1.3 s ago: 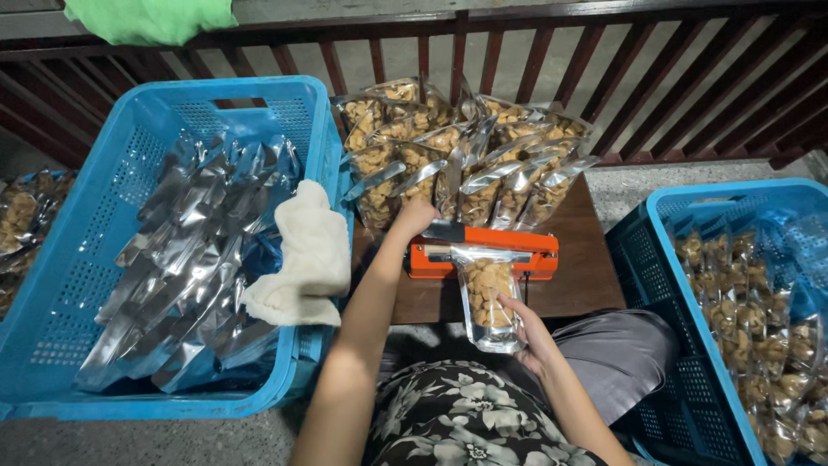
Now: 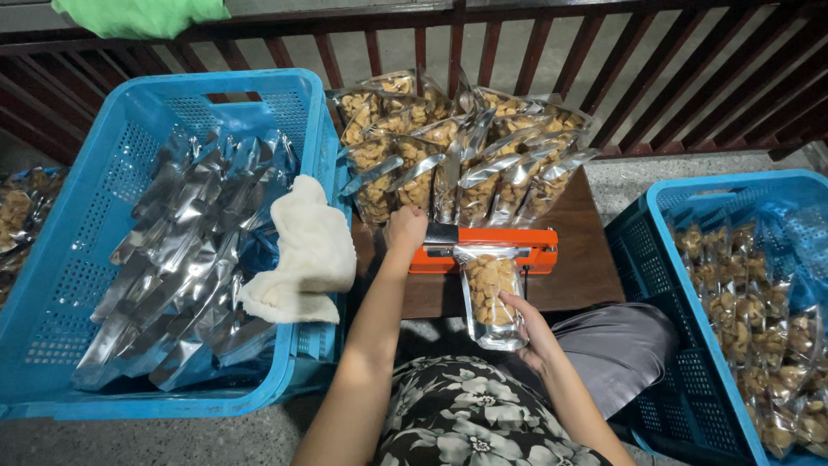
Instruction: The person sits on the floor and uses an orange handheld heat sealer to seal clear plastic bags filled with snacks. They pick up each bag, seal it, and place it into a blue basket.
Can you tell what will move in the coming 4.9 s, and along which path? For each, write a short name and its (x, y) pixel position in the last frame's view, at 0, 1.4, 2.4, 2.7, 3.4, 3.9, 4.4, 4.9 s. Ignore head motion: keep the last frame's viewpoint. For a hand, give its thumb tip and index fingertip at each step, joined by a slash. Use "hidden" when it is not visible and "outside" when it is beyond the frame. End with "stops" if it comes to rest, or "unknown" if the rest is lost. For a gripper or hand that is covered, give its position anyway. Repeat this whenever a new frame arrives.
clear snack bag: (493, 296) (535, 313) outside outside (710, 403) (687, 404) (673, 404) (677, 405)
left hand: (418, 210)/(419, 213) (499, 258)/(506, 263) outside outside (706, 393)/(699, 392) (687, 382)/(673, 378) (646, 252)/(638, 247) (675, 308)/(673, 319)
right hand: (505, 297)/(489, 298) (555, 339)/(547, 316) outside outside (706, 434)/(712, 431) (676, 423)/(675, 423) (680, 425)/(688, 428) (689, 408)/(693, 428)

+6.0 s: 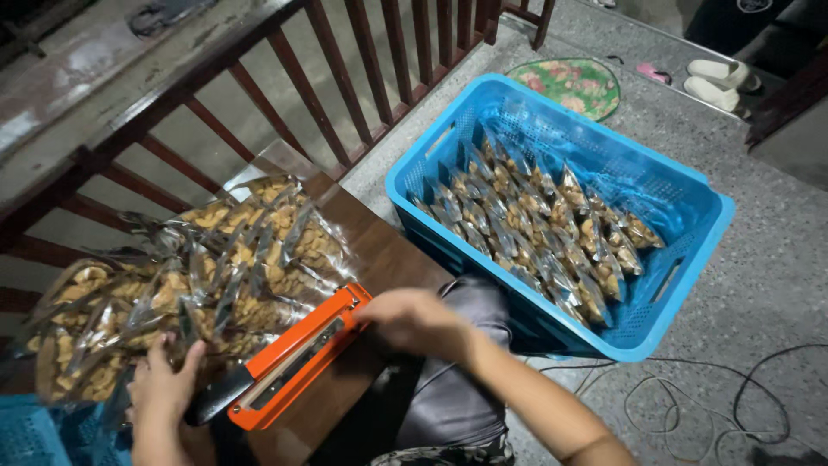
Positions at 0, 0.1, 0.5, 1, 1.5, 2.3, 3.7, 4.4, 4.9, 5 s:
orange heat sealer: (292, 357) (292, 357) (292, 357) (292, 357) (292, 357) (308, 350) (314, 344) (318, 342) stops
clear snack bag: hidden hidden hidden (78, 434) outside (306, 425) stops
left hand: (202, 347)/(162, 338) (199, 347)/(165, 338) (199, 352)/(191, 351) (68, 406)/(55, 402) (172, 428)/(185, 436) (234, 375)/(230, 368) (236, 387)/(236, 379) stops
right hand: (378, 329)/(357, 317) (330, 369)/(312, 358) (295, 376)/(274, 370) (238, 387)/(200, 334) (295, 426)/(281, 366) (330, 387)/(328, 372) stops

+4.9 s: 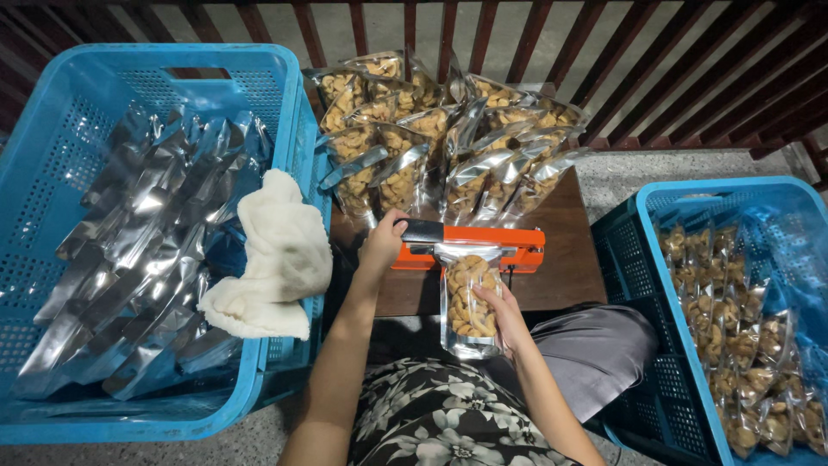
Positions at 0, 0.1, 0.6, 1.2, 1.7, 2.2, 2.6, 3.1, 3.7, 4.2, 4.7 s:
clear snack bag: (471, 299) (471, 299) (472, 298) (553, 296) (711, 269) (691, 246) (694, 231) stops
clear snack bag: (538, 185) (538, 185) (538, 185) (538, 185) (538, 185) (538, 185) (538, 185) (579, 195) (470, 297) (466, 297) (476, 296)
left hand: (405, 222)/(405, 218) (405, 222)/(405, 218) (406, 220)/(403, 215) (533, 300)/(525, 273) (684, 290)/(682, 248) (657, 252)/(651, 244) (632, 191)/(652, 166) (563, 173)/(587, 157) (442, 230)/(444, 210) (417, 244)/(422, 224) (413, 248)/(417, 230)
right hand: (478, 289)/(475, 278) (478, 289)/(475, 276) (479, 287)/(473, 277) (567, 296)/(569, 270) (715, 275)/(729, 265) (679, 239)/(679, 239) (692, 235)/(743, 235) (572, 219)/(613, 183) (486, 309)/(494, 272) (482, 300)/(486, 277) (492, 295)/(494, 274)

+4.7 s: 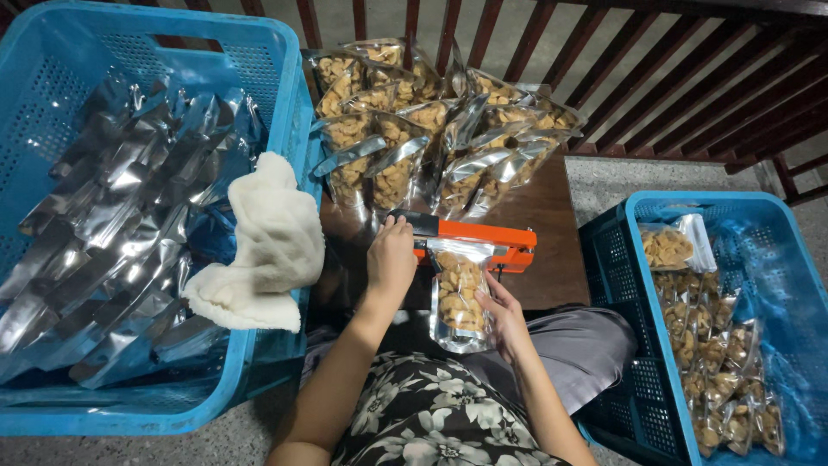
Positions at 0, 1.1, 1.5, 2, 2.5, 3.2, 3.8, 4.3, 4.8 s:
clear snack bag: (462, 294) (461, 295) (461, 297) (462, 297) (463, 297) (595, 293) (728, 292) (691, 278) (692, 293)
left hand: (403, 243)/(407, 224) (413, 245)/(406, 226) (415, 250)/(407, 227) (413, 244)/(406, 228) (430, 248)/(419, 220) (585, 321)/(569, 261) (705, 295)/(703, 275) (654, 277)/(648, 278) (563, 172)/(558, 157)
right hand: (479, 294)/(482, 273) (477, 296)/(481, 274) (478, 296)/(482, 275) (478, 297)/(481, 275) (480, 298)/(483, 275) (601, 317)/(621, 289) (711, 292)/(719, 291) (662, 295)/(671, 306) (622, 236)/(632, 221)

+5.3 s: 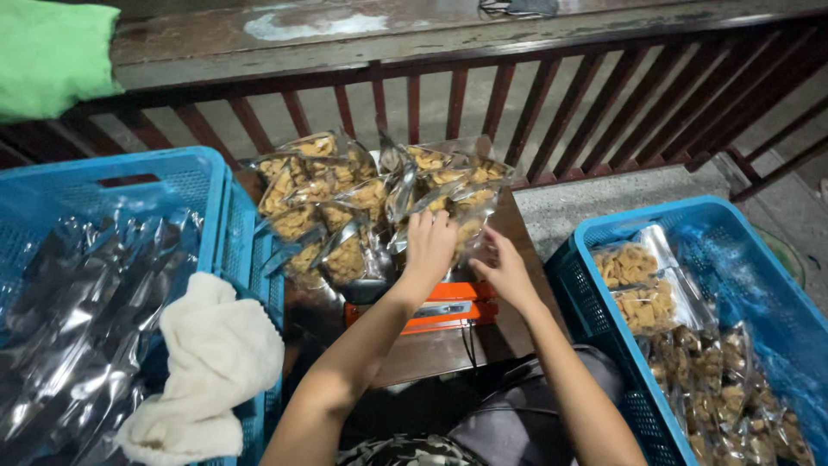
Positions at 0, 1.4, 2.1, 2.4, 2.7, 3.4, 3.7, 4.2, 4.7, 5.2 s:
clear snack bag: (463, 233) (426, 355) (426, 359) stops
left hand: (451, 232)/(452, 226) (351, 303)/(355, 303) (354, 308)/(358, 305) (356, 308)/(359, 305) (356, 311)/(358, 308) (354, 322)/(353, 301) (354, 331)/(352, 303) (349, 330)/(352, 303) (348, 322)/(350, 304) (347, 308)/(346, 298)
right hand: (471, 262)/(485, 226) (424, 341)/(420, 338) stops

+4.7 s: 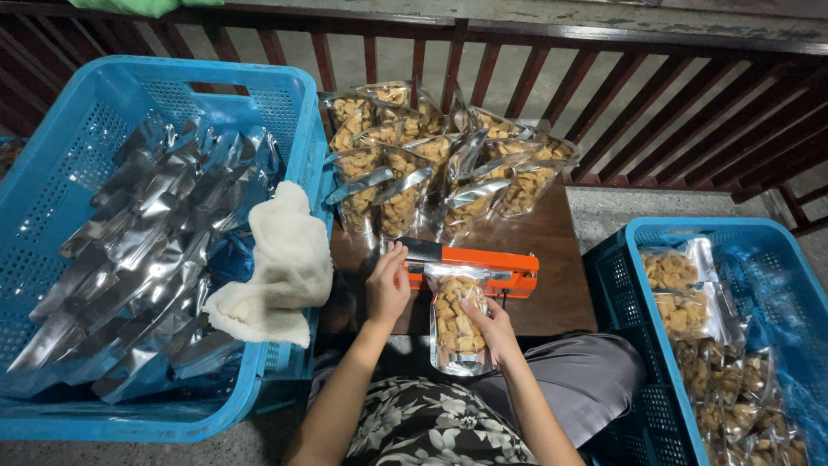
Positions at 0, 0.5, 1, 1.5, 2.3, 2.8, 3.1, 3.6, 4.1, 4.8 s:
clear snack bag: (458, 318) (460, 318) (478, 322) (543, 325) (705, 358) (712, 364) stops
clear snack bag: (468, 208) (468, 208) (468, 208) (468, 208) (468, 208) (468, 208) (491, 204) (514, 222) (460, 327) (467, 319)
left hand: (399, 265)/(404, 248) (401, 251)/(401, 242) (437, 294)/(436, 289) (530, 309)/(532, 304) (685, 367)/(678, 356) (607, 221)/(610, 213) (492, 195)/(486, 164) (504, 200)/(516, 185) (436, 253)/(439, 237) (411, 262)/(424, 249)
right hand: (465, 303)/(463, 299) (467, 303)/(465, 298) (489, 313)/(484, 305) (551, 324)/(554, 307) (688, 359)/(674, 370) (671, 293)/(685, 288) (544, 213)/(554, 192) (505, 242)/(535, 207) (475, 313)/(458, 310) (479, 300)/(460, 303)

